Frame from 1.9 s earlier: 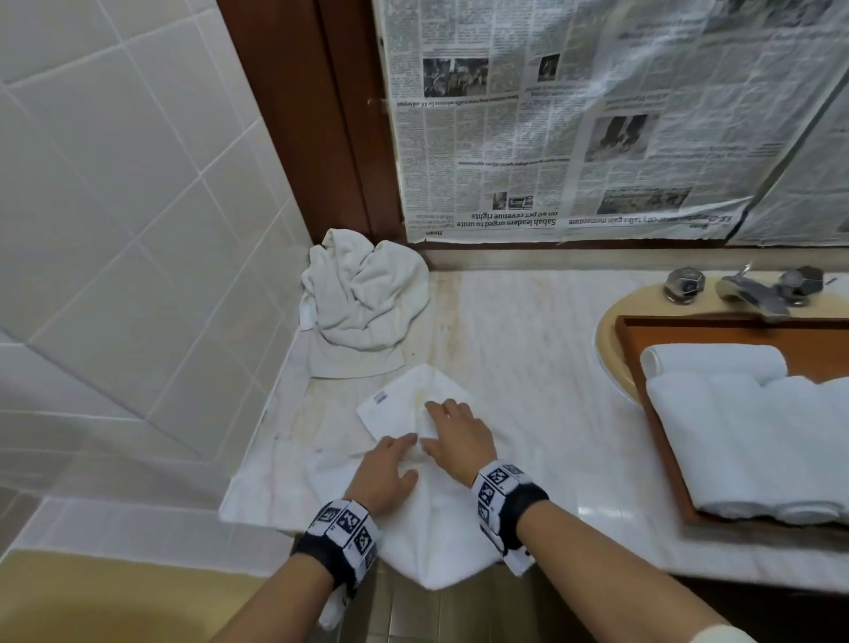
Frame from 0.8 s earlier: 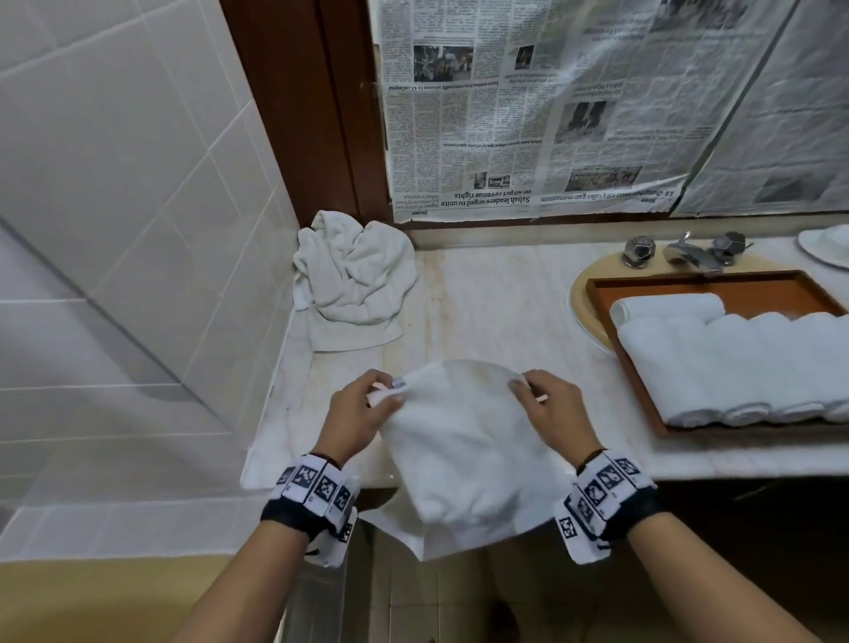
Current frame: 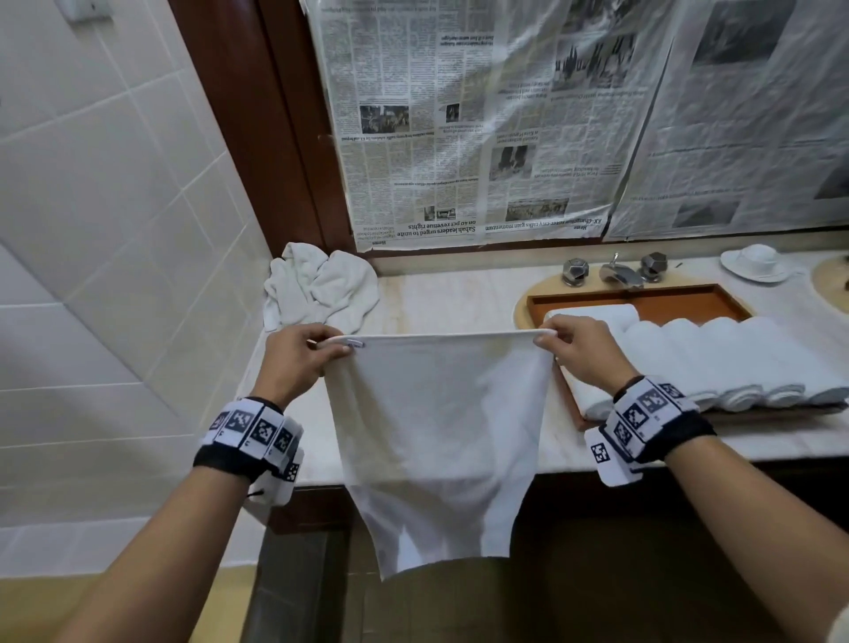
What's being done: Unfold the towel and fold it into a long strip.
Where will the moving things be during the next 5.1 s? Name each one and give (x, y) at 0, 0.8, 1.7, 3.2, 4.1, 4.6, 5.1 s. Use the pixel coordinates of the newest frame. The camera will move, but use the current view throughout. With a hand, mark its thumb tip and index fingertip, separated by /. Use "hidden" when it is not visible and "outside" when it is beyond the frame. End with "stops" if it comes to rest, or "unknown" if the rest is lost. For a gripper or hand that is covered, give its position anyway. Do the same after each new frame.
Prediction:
white hand towel with a yellow stain: (440, 444) (458, 420) (444, 361) (455, 353) (451, 346) (402, 340) (408, 324)
left hand: (348, 347)/(345, 342) (351, 320)/(351, 320) (373, 274)/(375, 277) (482, 292)/(489, 286) (473, 286)/(478, 286) (399, 277)/(401, 276) (379, 300)/(383, 292)
right hand: (540, 339)/(547, 347) (543, 304)/(548, 312) (499, 268)/(500, 272) (505, 307)/(511, 311) (495, 309)/(499, 315) (408, 302)/(409, 301) (382, 331)/(385, 329)

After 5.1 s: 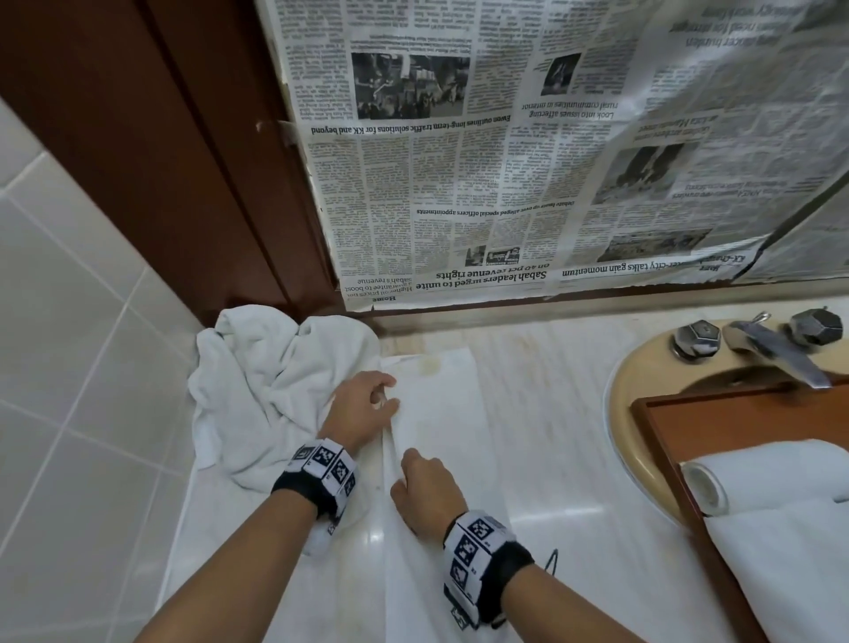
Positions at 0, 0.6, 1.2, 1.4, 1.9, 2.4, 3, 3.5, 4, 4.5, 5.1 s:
white hand towel with a yellow stain: (444, 457) (434, 484) (445, 512) (453, 526) (458, 591) (461, 600) (496, 577) (511, 584) (512, 593) (498, 609) (485, 575)
left hand: (390, 402)/(395, 387) (412, 404)/(405, 377) (413, 474)/(407, 446) (409, 491)/(397, 452) (403, 554)/(394, 506) (425, 566)/(410, 513) (481, 575)/(469, 525) (469, 586)/(451, 535) (493, 619)/(499, 606) outside/(436, 638) (470, 636)/(457, 575)
right hand: (404, 481)/(408, 477) (425, 406)/(425, 383) (455, 470)/(451, 458) (489, 473)/(481, 430) (485, 536)/(484, 482) (497, 573)/(493, 500) (518, 567)/(502, 519) (559, 575)/(553, 535) outside outside outside/(483, 574)

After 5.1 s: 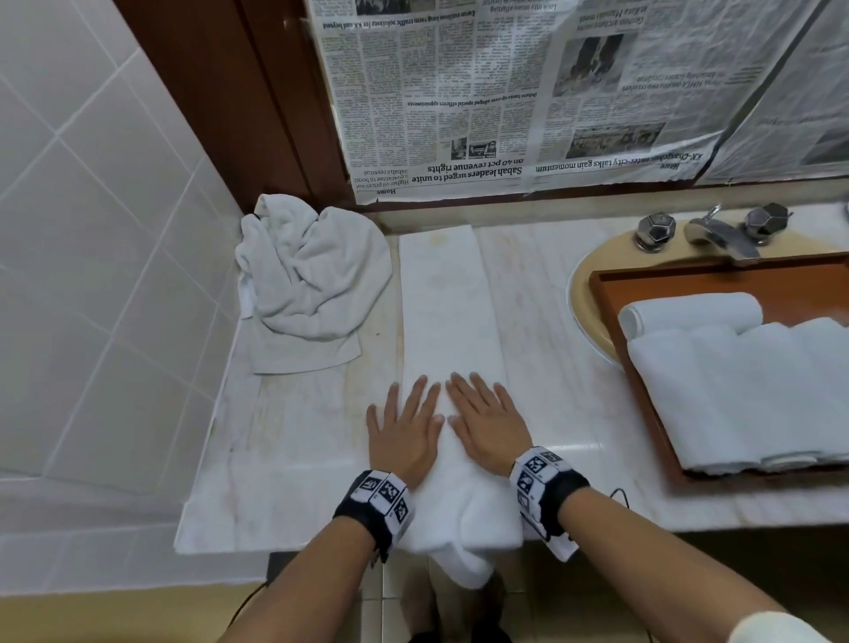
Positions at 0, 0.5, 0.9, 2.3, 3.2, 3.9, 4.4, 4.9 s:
white hand towel with a yellow stain: (451, 378) (452, 385) (458, 382) (462, 386) (463, 384) (457, 383) (454, 374) (461, 361)
left hand: (437, 413)/(432, 382) (423, 413)/(416, 381) (432, 434)/(422, 399) (424, 420)/(423, 426) (423, 411)/(419, 416) (406, 418)/(404, 422) (444, 419)/(441, 385) (448, 349)/(437, 322)
right hand: (452, 414)/(452, 385) (475, 418)/(475, 383) (501, 431)/(503, 417) (416, 478)/(436, 472) (426, 467)/(433, 474) (410, 470)/(418, 481) (455, 425)/(457, 390) (470, 353)/(471, 325)

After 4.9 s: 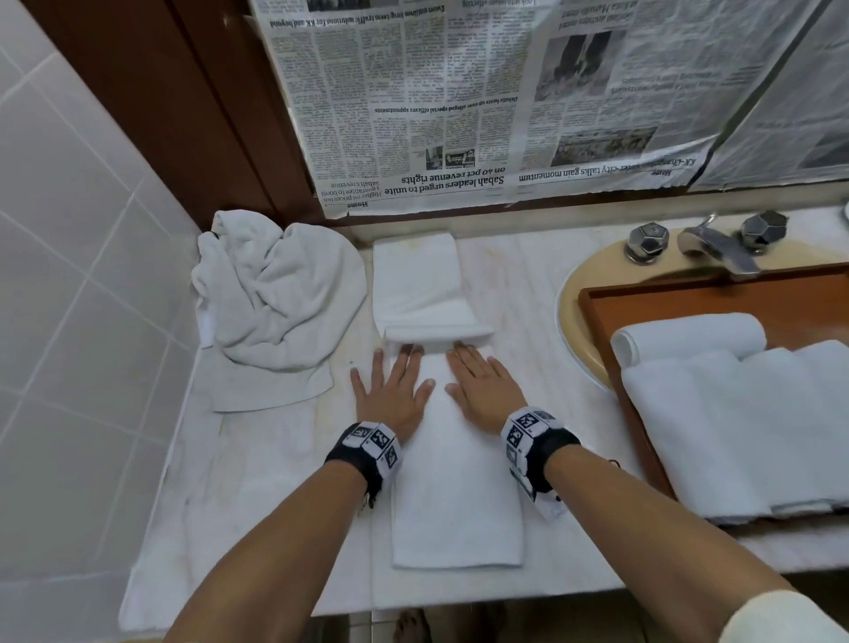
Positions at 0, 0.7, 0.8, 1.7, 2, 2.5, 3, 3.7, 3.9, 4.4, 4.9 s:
white hand towel with a yellow stain: (442, 391) (439, 396) (440, 395) (446, 412) (447, 419) (446, 412) (447, 408) stops
left hand: (428, 379)/(416, 347) (397, 483)/(386, 440) (407, 498)/(403, 454) (430, 628)/(438, 572) (435, 597)/(434, 581) (421, 546)/(417, 532) (447, 584)/(430, 553) (414, 536)/(413, 519) (421, 555)/(432, 537) (422, 539)/(422, 523) (411, 523)/(419, 515)
right hand: (451, 383)/(453, 350) (489, 479)/(491, 432) (465, 509)/(466, 463) (522, 601)/(500, 571) (521, 610)/(522, 598) (509, 536)/(509, 537) (505, 580)/(506, 562) (509, 533)/(511, 527) (499, 570)/(494, 551) (490, 532)/(489, 522) (512, 543)/(496, 524)

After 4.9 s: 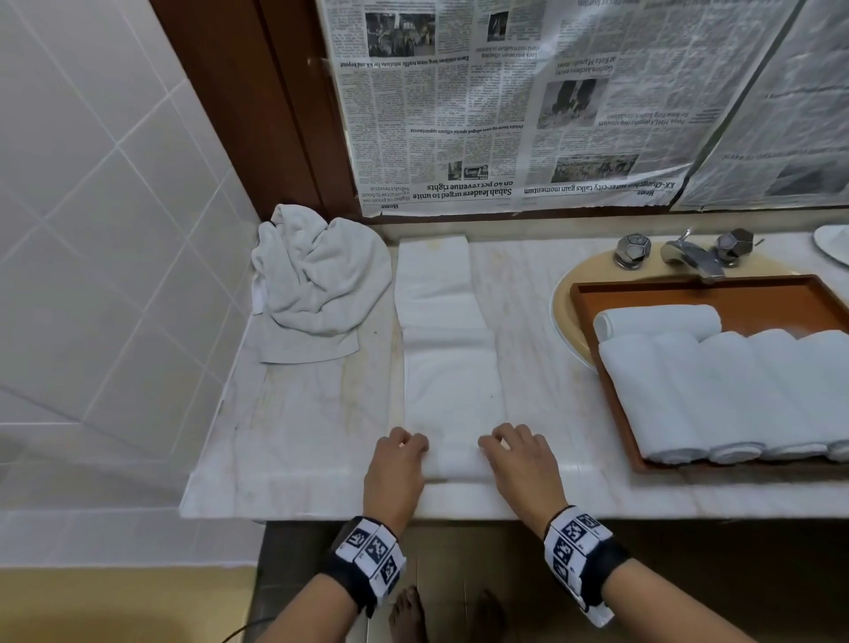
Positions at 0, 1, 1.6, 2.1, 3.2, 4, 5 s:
left hand: (417, 451)/(424, 447) (426, 449)/(416, 452) (439, 465)/(432, 448) (437, 443)/(424, 438) (444, 463)/(434, 429) (444, 455)/(432, 416) (447, 447)/(436, 418)
right hand: (499, 476)/(486, 458) (475, 475)/(476, 461) (471, 448)/(474, 445) (472, 483)/(475, 457) (464, 441)/(471, 435) (461, 436)/(468, 441) (465, 445)/(474, 421)

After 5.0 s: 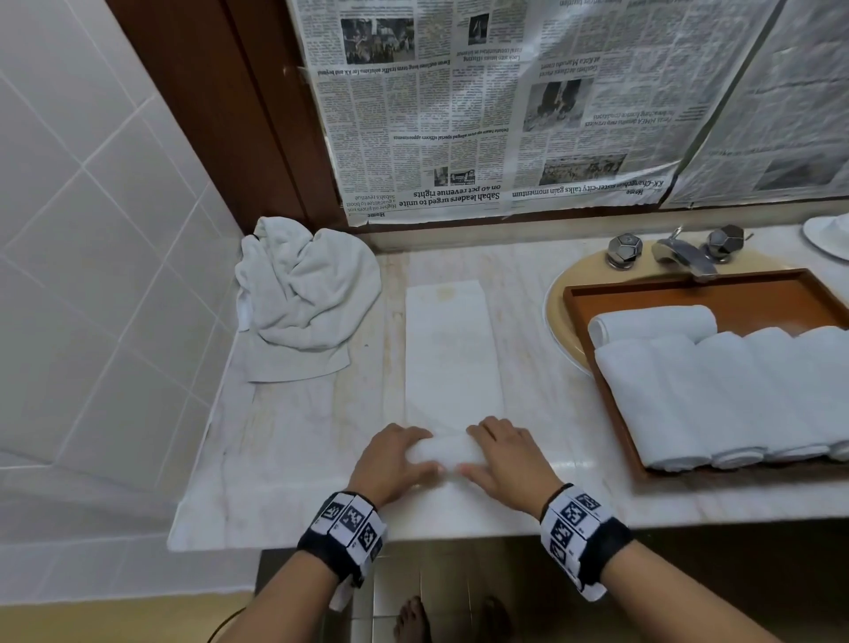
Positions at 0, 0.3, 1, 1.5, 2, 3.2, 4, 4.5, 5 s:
white hand towel with a yellow stain: (452, 387) (452, 393) (455, 400) (454, 400) (451, 414) (457, 433) (457, 433) (461, 438) (459, 445)
left hand: (444, 464)/(432, 433) (449, 486)/(433, 434) (455, 482)/(418, 445) (451, 445)/(436, 438) (458, 481)/(443, 450) (454, 478)/(439, 446) (453, 470)/(438, 448) (448, 484)/(437, 436) (453, 477)/(434, 437)
right hand: (462, 462)/(471, 435) (458, 477)/(468, 451) (461, 477)/(469, 460) (467, 488)/(478, 448) (463, 470)/(472, 450) (467, 465)/(476, 451) (470, 475)/(485, 440) (461, 447)/(485, 451) (465, 475)/(475, 447)

